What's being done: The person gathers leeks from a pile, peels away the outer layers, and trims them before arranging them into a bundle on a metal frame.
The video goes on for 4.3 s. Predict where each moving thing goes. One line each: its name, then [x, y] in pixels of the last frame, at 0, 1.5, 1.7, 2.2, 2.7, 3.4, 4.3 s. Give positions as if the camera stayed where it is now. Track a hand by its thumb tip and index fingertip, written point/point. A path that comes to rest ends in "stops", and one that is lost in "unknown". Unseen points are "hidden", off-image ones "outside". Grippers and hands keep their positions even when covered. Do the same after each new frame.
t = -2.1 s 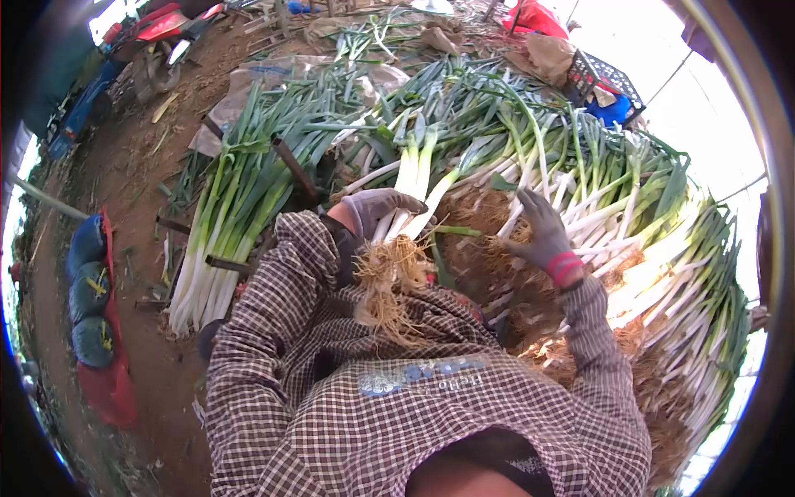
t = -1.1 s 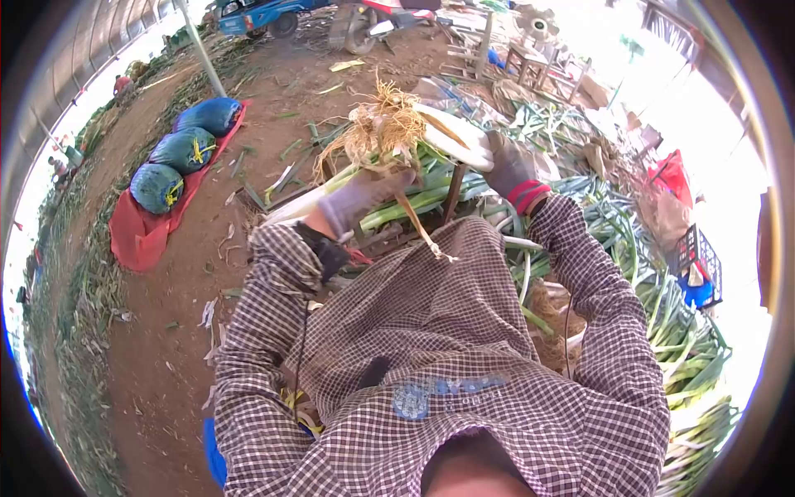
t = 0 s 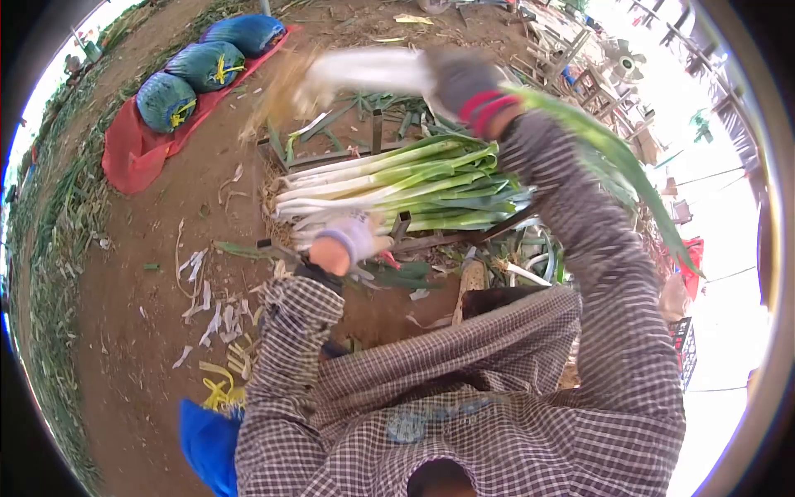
long leafy leek: hidden [383, 117] [385, 108] [391, 152] [381, 156] [373, 143] [374, 144]
left hand: [385, 243]/[375, 216] [376, 192]/[365, 172] [377, 188]/[366, 172] [380, 198]/[367, 182] [373, 198]/[367, 184] [373, 197]/[368, 183] [376, 205]/[367, 184]
right hand: [437, 72]/[435, 61] [433, 114]/[426, 102] [419, 108]/[415, 95] [410, 146]/[410, 144] [401, 149]/[399, 147] [403, 140]/[401, 134] [407, 153]/[409, 148]

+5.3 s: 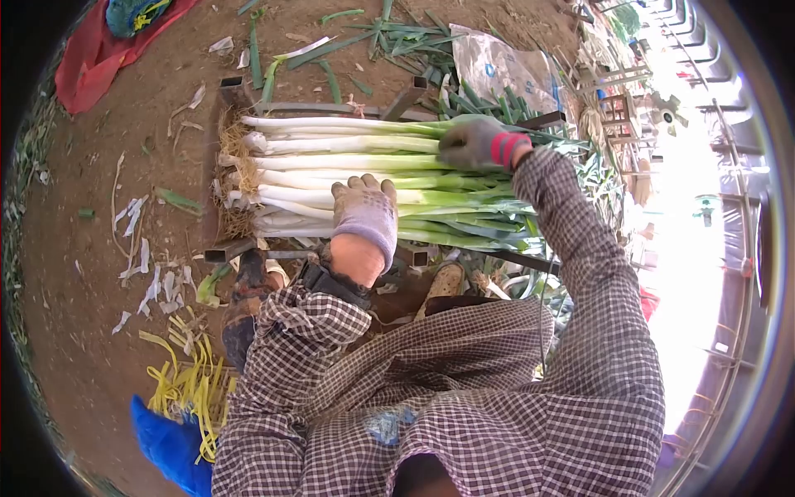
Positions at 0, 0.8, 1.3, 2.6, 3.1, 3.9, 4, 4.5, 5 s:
long leafy leek: [410, 128] [377, 115] [382, 122] [383, 132] [402, 132] [412, 133] [409, 136] [394, 134] [371, 125]
left hand: [383, 228]/[377, 189] [375, 218]/[372, 194] [349, 139]/[333, 121] [280, 123]/[278, 124] [277, 124]/[274, 125] [276, 125]/[275, 125] [275, 126]/[274, 126] [281, 123]/[278, 125] [284, 123]/[287, 115]
right hand: [445, 163]/[447, 148] [428, 132]/[418, 115] [428, 133]/[420, 121] [416, 137]/[412, 118] [450, 128]/[455, 118] [542, 145]/[538, 138] [540, 146]/[536, 138] [577, 175]/[591, 164] [406, 134]/[403, 119]

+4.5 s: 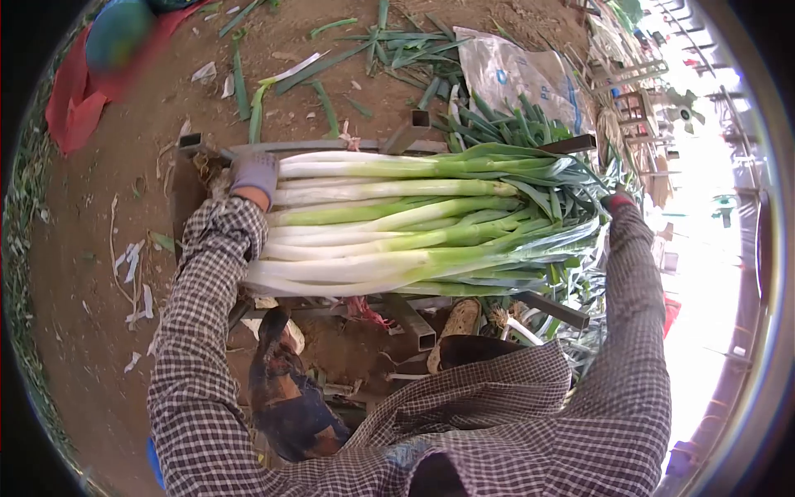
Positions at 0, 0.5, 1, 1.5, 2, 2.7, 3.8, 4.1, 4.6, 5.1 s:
long leafy leek: [397, 165] [374, 156] [387, 154] [416, 157] [399, 155] [379, 145] stops
left hand: [265, 167]/[263, 168] [267, 169]/[271, 157] [282, 171]/[287, 151] [309, 164]/[315, 155] [310, 172]/[310, 154] [310, 219]/[301, 163] [299, 178]/[296, 161] [357, 193]/[358, 169] [365, 200]/[371, 179] [347, 216]/[343, 178]
right hand: [603, 199]/[617, 184] [407, 178]/[404, 157] [429, 173]/[431, 147] [476, 166]/[472, 143] [457, 168]/[459, 146] [420, 274]/[410, 221] [465, 215]/[456, 173] [457, 206]/[450, 170] [495, 213]/[496, 157] [541, 216]/[562, 171]

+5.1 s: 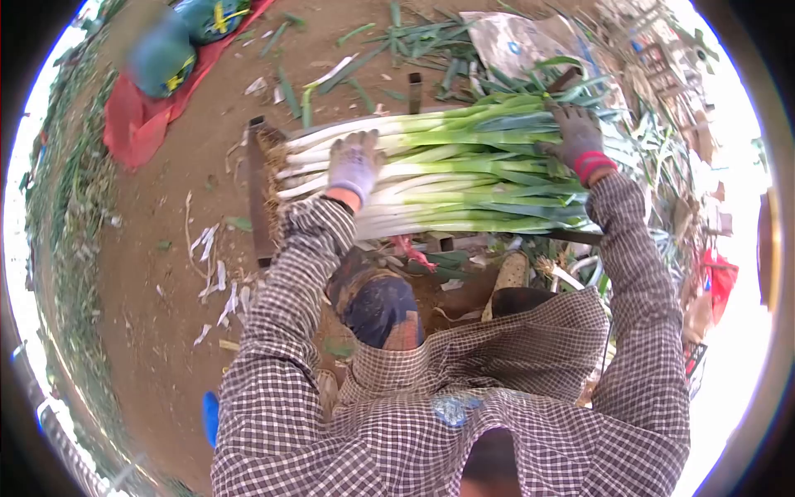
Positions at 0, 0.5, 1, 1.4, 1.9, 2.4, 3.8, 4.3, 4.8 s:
left hand: [381, 161]/[375, 135] [331, 160]/[332, 149] [374, 209]/[350, 149] [370, 187]/[349, 141] [372, 191]/[352, 143] [374, 189]/[358, 144] [371, 192]/[358, 146] [369, 193]/[357, 146] [365, 193]/[355, 145]
right hand: [543, 140]/[549, 98] [476, 147]/[461, 121] [455, 173]/[446, 124] [478, 178]/[470, 132] [476, 172]/[480, 128] [481, 173]/[488, 128] [592, 127]/[604, 129] [513, 119]/[520, 99] [515, 135]/[530, 111]

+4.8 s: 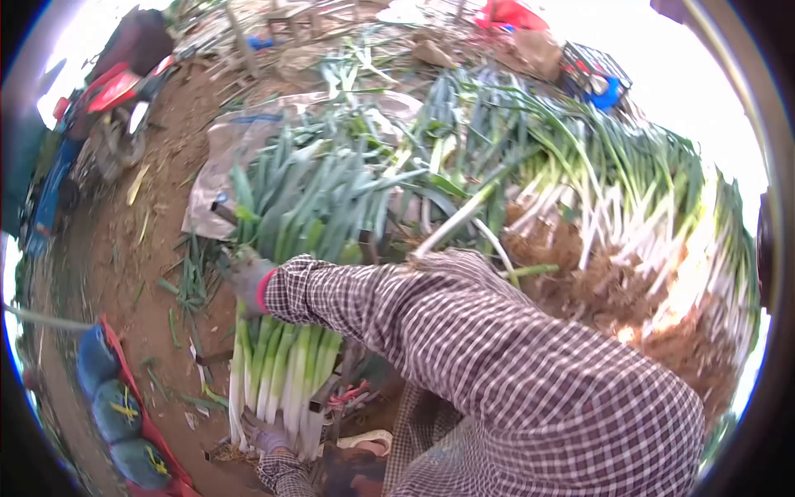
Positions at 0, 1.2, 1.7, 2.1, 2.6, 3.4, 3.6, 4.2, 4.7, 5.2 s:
long leafy leek: [462, 215] [462, 215] [457, 221] [483, 230] [487, 207] [393, 289] [363, 288] [322, 340] [248, 376] hidden
left hand: [281, 416]/[243, 408] [365, 218]/[348, 209] [357, 203]/[356, 223] [359, 205]/[352, 216] [462, 268]/[425, 223] [312, 455]/[307, 454] [376, 442]/[355, 429] [347, 451]/[350, 446] [375, 436]/[369, 433] [380, 426]/[369, 421]
right hand: [248, 313]/[234, 284] [542, 297]/[537, 296] [466, 210]/[464, 208] [496, 223]/[490, 214] [506, 214]/[496, 198] [475, 280]/[458, 260] [443, 286]/[432, 269] [372, 335]/[369, 318] [257, 386]/[242, 370] [361, 249]/[346, 221]

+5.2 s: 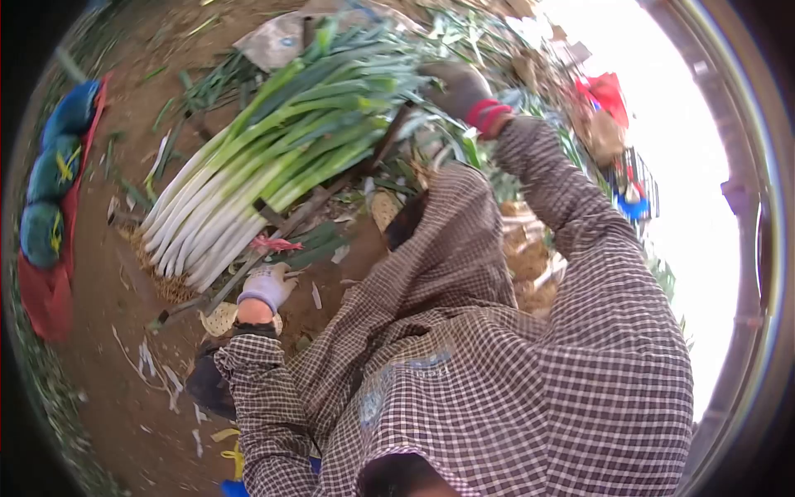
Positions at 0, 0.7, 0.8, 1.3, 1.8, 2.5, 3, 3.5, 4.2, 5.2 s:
white leek with short leaves: [496, 227] [496, 227] [493, 221] [491, 209] [521, 172] [509, 180] [502, 191] [515, 182] [494, 178] [517, 198]
curved white leek: hidden hidden hidden hidden hidden [478, 216] [490, 211] [466, 200] [472, 194] [478, 214]
slender trimmed leek: [454, 233] [454, 233] [454, 233] [454, 233] [454, 233] [454, 233] [451, 233] [448, 232] [519, 220] [505, 204]
left hand: [296, 280]/[286, 272] [331, 263]/[332, 253] [339, 270]/[338, 261] [348, 275]/[342, 269] [504, 190]/[493, 197] [483, 209]/[485, 212] [486, 196]/[477, 203] [489, 212]/[487, 210] [502, 209]/[497, 209] [520, 249]/[516, 240]
right hand: [418, 88]/[419, 69] [481, 245]/[487, 246] [475, 246]/[482, 246] [467, 232]/[466, 232] [500, 247]/[495, 231] [501, 218]/[500, 213] [528, 241]/[530, 242] [459, 247]/[463, 244] [524, 252]/[515, 244] [502, 108]/[502, 103]

